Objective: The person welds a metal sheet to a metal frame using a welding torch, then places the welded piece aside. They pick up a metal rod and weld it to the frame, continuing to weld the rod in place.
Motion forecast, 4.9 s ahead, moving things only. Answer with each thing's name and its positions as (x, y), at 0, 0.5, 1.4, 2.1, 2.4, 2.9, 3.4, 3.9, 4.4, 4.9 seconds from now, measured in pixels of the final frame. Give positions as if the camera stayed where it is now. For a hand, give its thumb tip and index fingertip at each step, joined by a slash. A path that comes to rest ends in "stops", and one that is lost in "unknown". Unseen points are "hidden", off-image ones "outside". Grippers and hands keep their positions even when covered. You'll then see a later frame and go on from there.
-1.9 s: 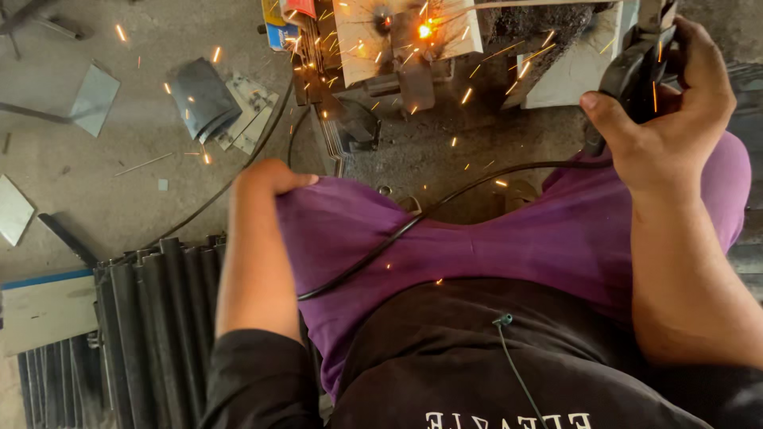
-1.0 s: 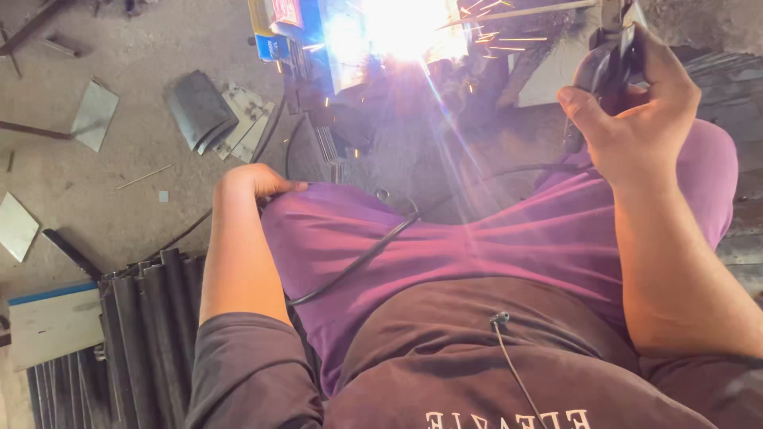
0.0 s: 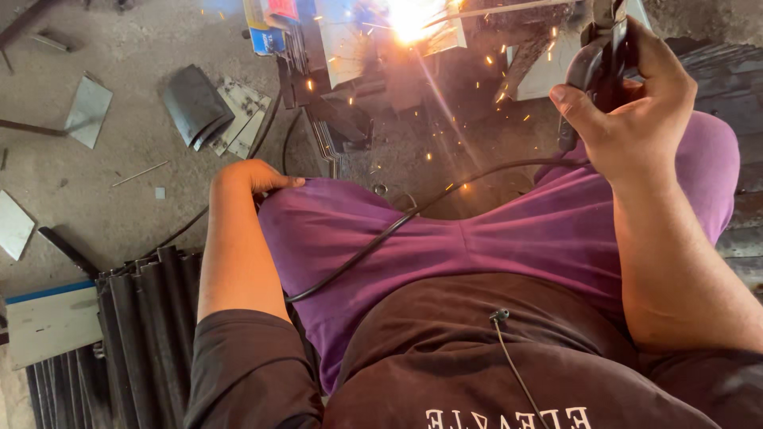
black welding electrode holder: (598, 62) (601, 59) (389, 197) (361, 168) (358, 169) (360, 158) (357, 147) (370, 138) (418, 82) (403, 76)
left hand: (303, 184)/(280, 194) (304, 187)/(277, 191) (324, 162)/(307, 166) (303, 149)/(304, 160) (299, 148)/(300, 160) (301, 143)/(294, 150) (300, 146)/(302, 157) (303, 144)/(302, 154) (297, 151)/(296, 157) (265, 169)/(265, 160)
right hand: (559, 85)/(598, 32) (563, 84)/(594, 38) (401, 220)/(383, 173) (371, 191)/(350, 141) (372, 191)/(349, 140) (374, 181)/(353, 125) (377, 171)/(352, 112) (389, 163)/(372, 103) (428, 120)/(425, 50) (420, 118)/(410, 48)

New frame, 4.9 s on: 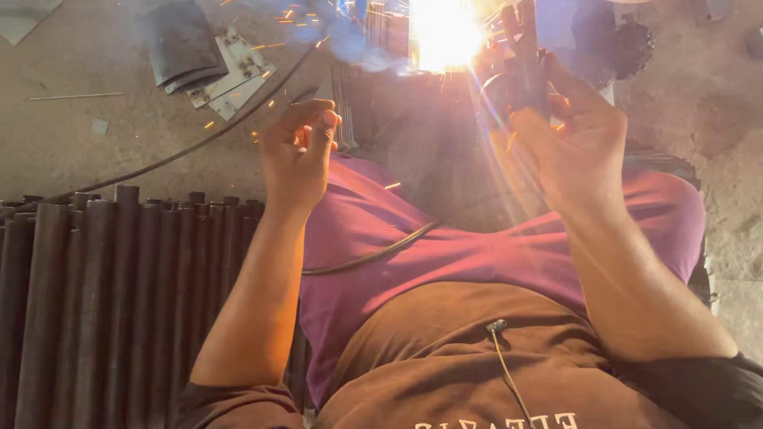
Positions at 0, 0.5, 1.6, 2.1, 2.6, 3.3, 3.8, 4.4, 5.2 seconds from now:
black welding electrode holder: (520, 74) (639, 62) (572, 97) (564, 89) (560, 87) (694, 73) (656, 80) (679, 43) (647, 34)
cream metal sheet with welded bracket: (459, 32) (459, 32) (459, 32) (459, 32) (459, 32) (459, 32) (491, 9) outside (552, 4)
left hand: (333, 116)/(333, 108) (404, 146)/(401, 136) (483, 233)/(473, 216) (484, 226)/(470, 215) (483, 225)/(470, 208) (459, 126)/(461, 141) (420, 121)/(449, 127) (349, 67)/(368, 97) (291, 106)/(281, 117)
right hand: (522, 114)/(534, 52) (641, 72)/(682, 36) (536, 152)/(600, 63) (529, 141)/(594, 59) (527, 139)/(587, 61) (748, 69)/(683, 67) (672, 85)/(647, 92) (655, 73)/(674, 42) (626, 62)/(655, 29)

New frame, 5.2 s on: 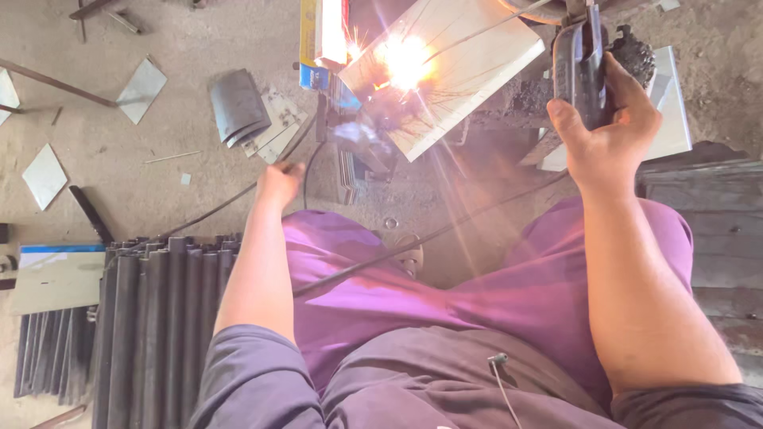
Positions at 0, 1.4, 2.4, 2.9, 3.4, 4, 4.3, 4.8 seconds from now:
black welding electrode holder: (581, 69) (575, 83) (575, 85) (576, 86) (576, 85) (573, 83) (584, 74) hidden
left hand: (302, 166)/(297, 176) (276, 163)/(285, 169) (274, 161)/(282, 163) (275, 160)/(281, 163) (274, 158)/(281, 163) (295, 162)/(288, 163) (356, 228)/(350, 208) (377, 277)/(372, 259)
right hand: (553, 104)/(600, 57) (544, 107)/(580, 56) (544, 104)/(576, 58) (548, 107)/(580, 58) (550, 108)/(584, 64) (547, 111)/(582, 61) (572, 91)/(593, 74) (735, 178)/(708, 179)

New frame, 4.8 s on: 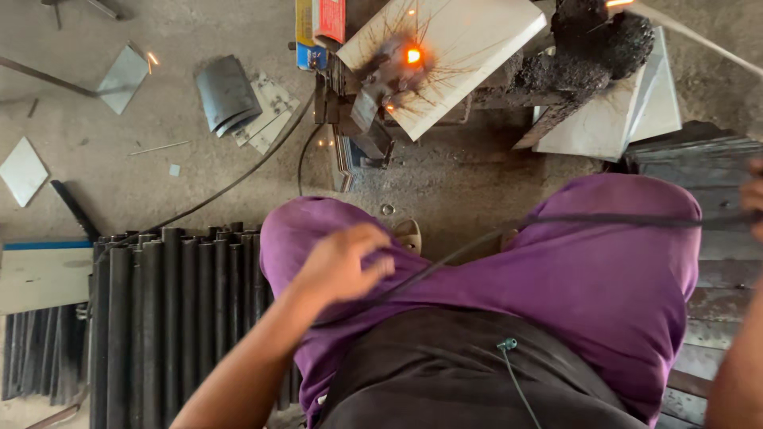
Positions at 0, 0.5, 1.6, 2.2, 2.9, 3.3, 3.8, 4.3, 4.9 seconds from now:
cream metal sheet with welded bracket: (441, 54) (458, 47) (709, 100) outside outside (636, 120) stops
left hand: (388, 267)/(382, 249) (368, 116)/(382, 129) outside outside/(568, 24) (397, 113)/(403, 123) (377, 129)/(378, 132) (298, 113)/(302, 118) (351, 164)/(343, 172) (356, 176)/(344, 176)
right hand: outside/(739, 166) (734, 271)/(723, 263) (761, 118)/(657, 141) outside outside (745, 173)/(732, 180) outside (680, 107)/(689, 114) (681, 121)/(696, 103)

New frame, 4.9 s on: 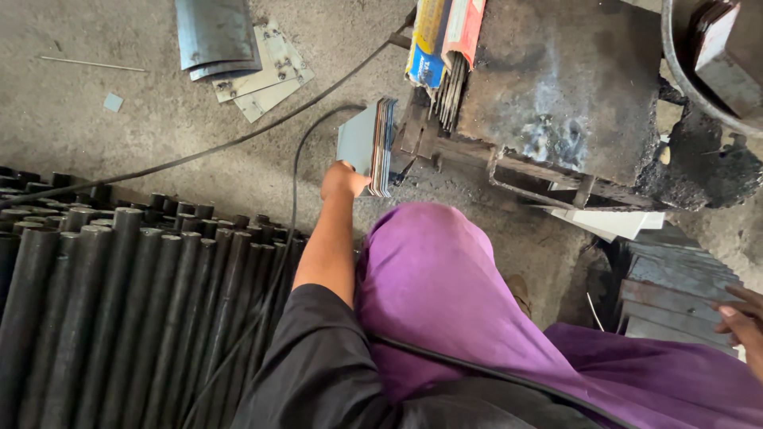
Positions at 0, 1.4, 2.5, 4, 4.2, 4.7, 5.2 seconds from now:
pale blue metal sheet: (356, 143) (277, 127) (626, 97) (613, 115) stops
bent rusty metal strip: hidden hidden hidden outside outside (679, 332) (601, 204)
left hand: (369, 182)/(352, 173) (242, 218)/(240, 204) (563, 197)/(585, 154) (595, 213)/(601, 173) (632, 241)/(668, 211) (612, 308)/(635, 304) (572, 222)/(570, 215)
right hand: (718, 297)/(731, 278) outside outside outside outside (756, 342)/(735, 306) outside

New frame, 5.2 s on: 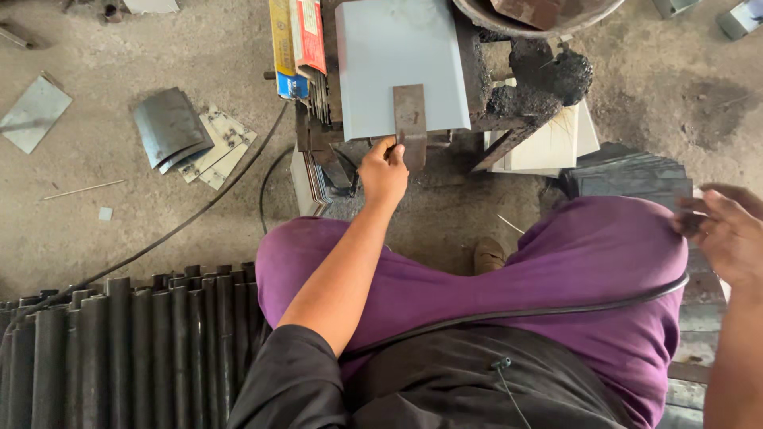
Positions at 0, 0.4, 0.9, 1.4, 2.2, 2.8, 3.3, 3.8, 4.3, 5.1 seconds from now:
pale blue metal sheet: (402, 66) (402, 66) (402, 66) (402, 66) (413, 90) (397, 87) stops
left hand: (402, 145)/(401, 142) (404, 144)/(397, 138) (402, 143)/(394, 137) (401, 141)/(391, 136) (381, 135)/(384, 140) (409, 152)/(392, 138) (401, 148)/(389, 135) stops
right hand: (714, 197)/(706, 198) (678, 184)/(680, 180) (714, 201)/(718, 197) (586, 136)/(586, 127) (490, 124)/(501, 121) (522, 108)/(523, 107) (705, 175)/(704, 176) (672, 259)/(684, 267) (676, 223)/(670, 217) (717, 105)/(727, 94)

